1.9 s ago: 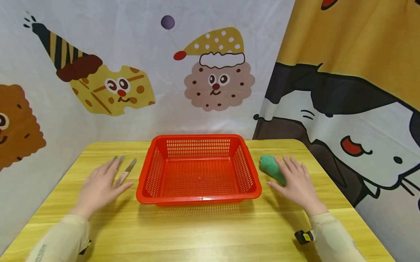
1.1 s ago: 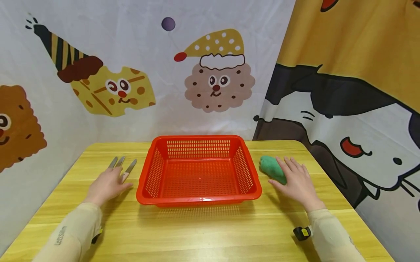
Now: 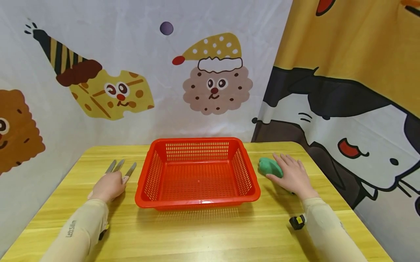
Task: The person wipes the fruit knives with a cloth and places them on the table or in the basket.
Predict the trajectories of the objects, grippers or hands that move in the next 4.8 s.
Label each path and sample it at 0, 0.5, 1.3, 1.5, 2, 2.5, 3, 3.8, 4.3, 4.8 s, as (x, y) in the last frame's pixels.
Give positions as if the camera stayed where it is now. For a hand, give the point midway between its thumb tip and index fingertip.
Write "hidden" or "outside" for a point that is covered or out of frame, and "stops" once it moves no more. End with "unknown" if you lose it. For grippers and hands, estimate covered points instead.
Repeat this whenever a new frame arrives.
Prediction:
fruit knife with pale pink handle: (126, 177) (124, 171) (118, 152) (120, 149) (139, 148) (155, 151) (166, 150) (174, 147) (181, 148) (189, 151)
green cloth: (272, 170) (272, 170) (272, 170) (272, 170) (272, 170) (268, 169) (268, 170) (272, 142) (250, 143) (224, 152)
left hand: (123, 183) (121, 180) (118, 160) (121, 155) (140, 156) (154, 159) (166, 159) (175, 152) (182, 152) (189, 156)
right hand: (272, 166) (272, 165) (270, 164) (270, 164) (267, 165) (267, 168) (269, 168) (271, 138) (250, 138) (225, 149)

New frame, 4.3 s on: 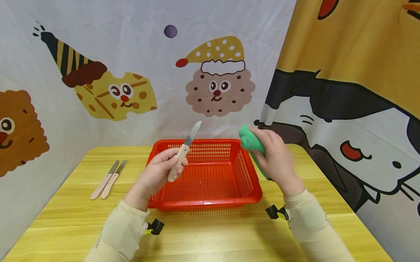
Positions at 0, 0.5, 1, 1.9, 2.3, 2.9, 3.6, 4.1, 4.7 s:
fruit knife with pale pink handle: (184, 148) (192, 152) (196, 155) (199, 156) (201, 158) (201, 157) (199, 158) (200, 160) (201, 160)
green cloth: (253, 144) (228, 153) (212, 158) (222, 145) (229, 141) (235, 141) (215, 158) (216, 158) (227, 147)
left hand: (185, 153) (192, 157) (197, 160) (199, 162) (201, 163) (202, 162) (201, 162) (202, 165) (201, 166)
right hand: (252, 140) (228, 150) (211, 157) (223, 144) (229, 139) (236, 138) (214, 157) (214, 156) (227, 145)

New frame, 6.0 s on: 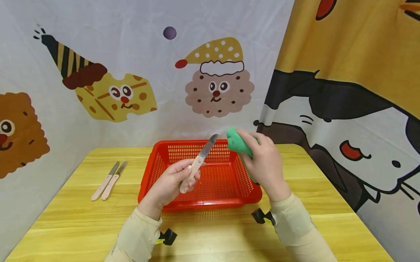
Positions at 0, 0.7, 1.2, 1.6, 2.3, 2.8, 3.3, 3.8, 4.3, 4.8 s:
fruit knife with pale pink handle: (199, 161) (200, 156) (199, 157) (198, 159) (200, 161) (200, 162) (194, 158) (189, 153) (190, 149) (192, 147)
green cloth: (240, 145) (227, 152) (215, 160) (213, 161) (227, 148) (233, 147) (243, 152) (244, 154) stops
left hand: (200, 166) (201, 162) (200, 162) (200, 163) (202, 166) (200, 167) (195, 164) (191, 160) (191, 154) (188, 150)
right hand: (239, 141) (228, 150) (214, 158) (212, 159) (226, 146) (232, 144) (241, 147) (243, 149) stops

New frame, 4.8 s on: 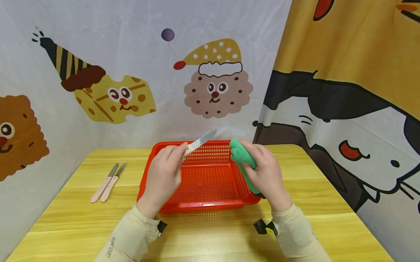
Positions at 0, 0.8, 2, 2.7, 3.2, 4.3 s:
fruit knife with pale pink handle: (190, 148) (195, 149) (199, 152) stops
green cloth: (241, 156) (217, 159) (219, 153) (233, 149) (236, 150) (211, 163)
left hand: (186, 151) (190, 150) (195, 153) stops
right hand: (240, 152) (217, 156) (219, 150) (233, 145) (236, 146) (209, 160)

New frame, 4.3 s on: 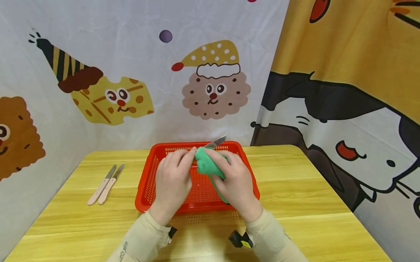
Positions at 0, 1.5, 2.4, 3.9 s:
green cloth: (209, 164) (231, 153) (235, 152) (208, 160)
right hand: (208, 161) (231, 148) (233, 148) (207, 158)

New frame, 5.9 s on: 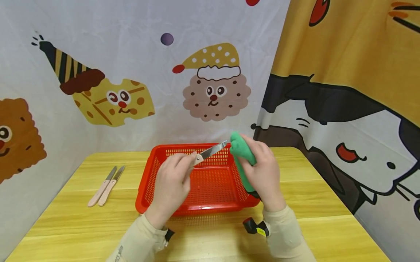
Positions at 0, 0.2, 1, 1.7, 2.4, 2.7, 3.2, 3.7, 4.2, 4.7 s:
fruit knife with pale pink handle: (199, 158) (198, 157) (197, 145) (199, 143) (195, 154) (195, 159) (195, 165) (195, 171) stops
green cloth: (241, 152) (249, 153) (268, 161) (266, 164) (265, 165) stops
left hand: (196, 161) (196, 160) (195, 147) (197, 146) (196, 156) (196, 162) (198, 167) (196, 173) (196, 174) (196, 162)
right hand: (240, 145) (248, 145) (269, 153) (266, 156) (264, 158) stops

